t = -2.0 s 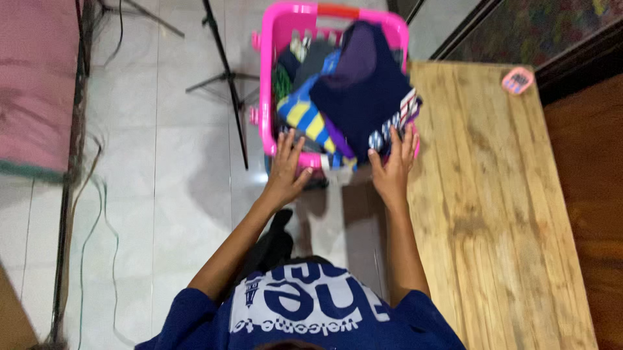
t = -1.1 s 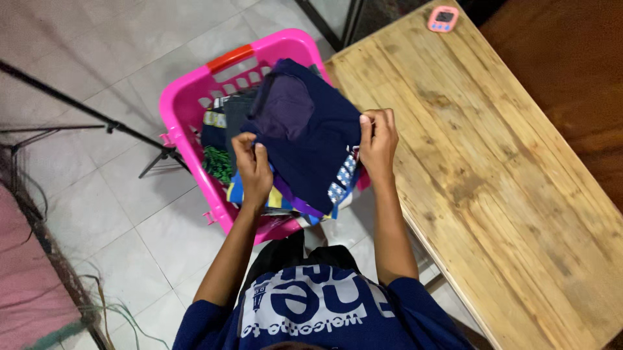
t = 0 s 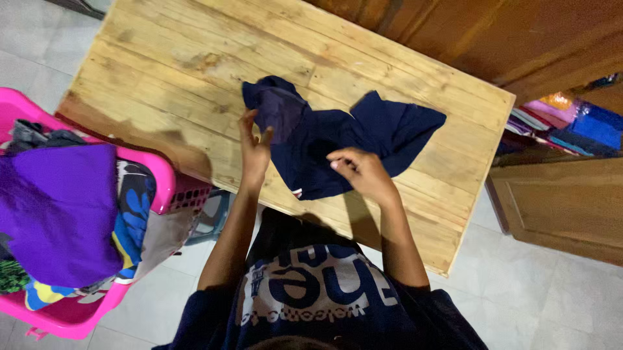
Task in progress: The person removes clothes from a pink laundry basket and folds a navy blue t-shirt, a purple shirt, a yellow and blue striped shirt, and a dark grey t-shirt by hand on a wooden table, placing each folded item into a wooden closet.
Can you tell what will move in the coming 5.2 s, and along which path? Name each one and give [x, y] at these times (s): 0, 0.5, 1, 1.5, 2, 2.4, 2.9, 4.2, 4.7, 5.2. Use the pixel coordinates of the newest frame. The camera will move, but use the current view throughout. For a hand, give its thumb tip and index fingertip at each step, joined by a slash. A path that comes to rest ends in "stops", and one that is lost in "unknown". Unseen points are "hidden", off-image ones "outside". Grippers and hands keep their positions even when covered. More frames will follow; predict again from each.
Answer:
navy blue t-shirt with flag print: [336, 139] [342, 145] [327, 130] [318, 119] [317, 119] [305, 102] [346, 110] [356, 117] [356, 101] [357, 101]
left hand: [271, 132]/[255, 114] [324, 154]/[326, 144] [217, 85]/[213, 80] [243, 118]/[238, 101] [280, 136]/[277, 125] [231, 72]/[233, 61] [216, 25]/[214, 20] [220, 154]/[211, 151] [251, 25]/[240, 24] [232, 110]/[228, 105]
right hand: [333, 164]/[331, 157] [372, 164]/[370, 150] [366, 152]/[369, 145] [380, 132]/[381, 131] [355, 153]/[355, 144] [348, 155]/[361, 141] [504, 153]/[509, 130] [480, 223]/[482, 218] [493, 148]/[507, 130] [416, 177]/[427, 156]

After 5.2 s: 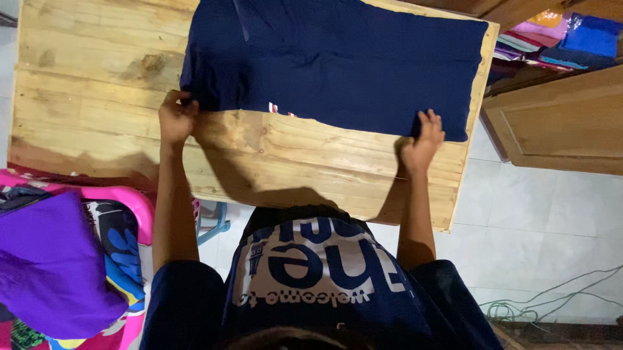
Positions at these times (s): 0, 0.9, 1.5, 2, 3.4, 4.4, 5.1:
navy blue t-shirt with flag print: [331, 66] [334, 99] [335, 99] [332, 106] [341, 107] [329, 104] [328, 108]
left hand: [195, 106]/[188, 101] [198, 130]/[190, 128] [193, 124]/[187, 128] [178, 138]/[171, 136] [193, 56]/[189, 51] [223, 107]/[210, 81] [247, 116]/[239, 97]
right hand: [409, 138]/[418, 113] [459, 112]/[455, 87] [478, 131]/[482, 129] [481, 155]/[482, 156] [296, 77]/[299, 62] [276, 141]/[273, 144] [261, 141]/[255, 120]

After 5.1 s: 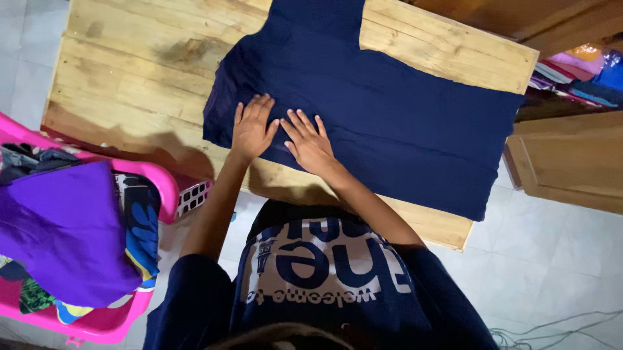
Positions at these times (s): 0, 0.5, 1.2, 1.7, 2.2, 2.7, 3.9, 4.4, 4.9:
navy blue t-shirt with flag print: [355, 122] [350, 125] [343, 136] [342, 140] [347, 143] [353, 135] [354, 138] [355, 137] [347, 132]
left hand: [274, 120]/[269, 99] [243, 51]/[235, 32] [217, 50]/[225, 51] [218, 58]/[233, 54] [234, 64]/[242, 55] [255, 83]/[255, 81] [243, 92]/[242, 83] [253, 78]/[249, 67] [276, 75]/[249, 44]
right hand: [284, 145]/[282, 124] [385, 105]/[388, 91] [492, 138]/[502, 137] [439, 125]/[450, 119] [307, 85]/[311, 82] [299, 153]/[291, 145] [316, 104]/[317, 88] [302, 107]/[303, 86] [347, 115]/[367, 92]

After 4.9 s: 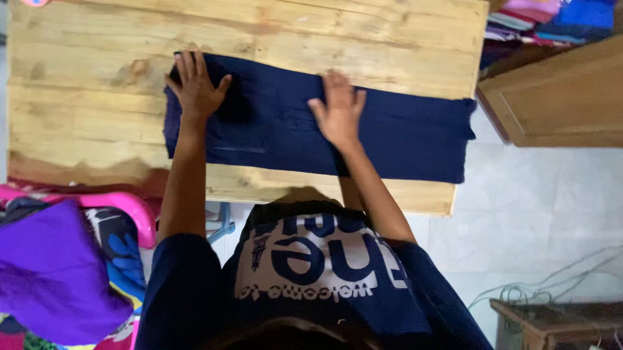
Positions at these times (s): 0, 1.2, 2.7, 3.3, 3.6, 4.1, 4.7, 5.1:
navy blue t-shirt with flag print: [316, 122] [278, 112] [285, 117] [231, 101] [236, 101] [243, 104] [244, 109] [237, 119]
left hand: [233, 77]/[199, 50] [318, 127]/[313, 101] [327, 174]/[316, 139] [279, 167]/[278, 161] [235, 104]/[223, 87] [195, 93]/[188, 87] [263, 107]/[237, 82] [248, 92]/[250, 88]
right hand: [312, 104]/[328, 77] [369, 113]/[378, 93] [375, 137]/[376, 126] [201, 106]/[200, 63] [255, 98]/[266, 70] [257, 109]/[262, 78] [288, 96]/[308, 74] [271, 116]/[259, 86]

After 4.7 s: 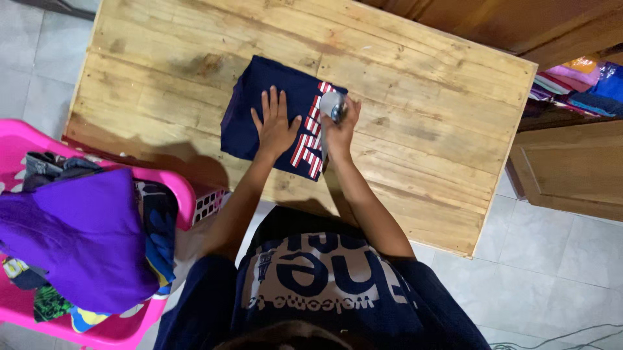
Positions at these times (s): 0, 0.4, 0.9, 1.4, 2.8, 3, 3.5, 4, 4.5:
navy blue t-shirt with flag print: [282, 117] [275, 125] [317, 131] [311, 128] [374, 174] [449, 218] [591, 278] outside outside
left hand: [300, 118]/[281, 91] [291, 102]/[291, 99] [238, 94]/[262, 84] [309, 141]/[292, 114] [335, 168]/[333, 142] [407, 196]/[420, 172] [528, 246]/[557, 231] outside outside
right hand: [325, 113]/[348, 96] [310, 127]/[305, 98] [290, 183]/[270, 166] [353, 113]/[348, 84] [396, 201]/[405, 168] [464, 244]/[478, 210] [585, 300]/[611, 271] outside outside

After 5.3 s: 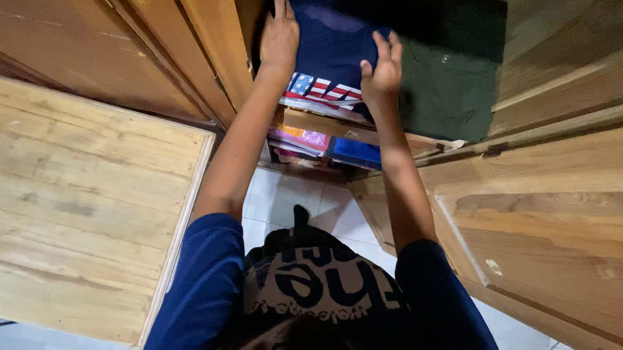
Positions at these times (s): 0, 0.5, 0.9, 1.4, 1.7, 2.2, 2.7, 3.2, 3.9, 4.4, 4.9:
navy blue t-shirt with flag print: [331, 56] [326, 82] [326, 82] [326, 82] hidden hidden hidden hidden hidden hidden hidden
left hand: [284, 22]/outside [319, 33]/[306, 16] outside outside outside outside unknown
right hand: [364, 64]/[376, 36] [323, 72]/[347, 44] [308, 179]/[309, 169] outside outside outside outside outside outside outside outside

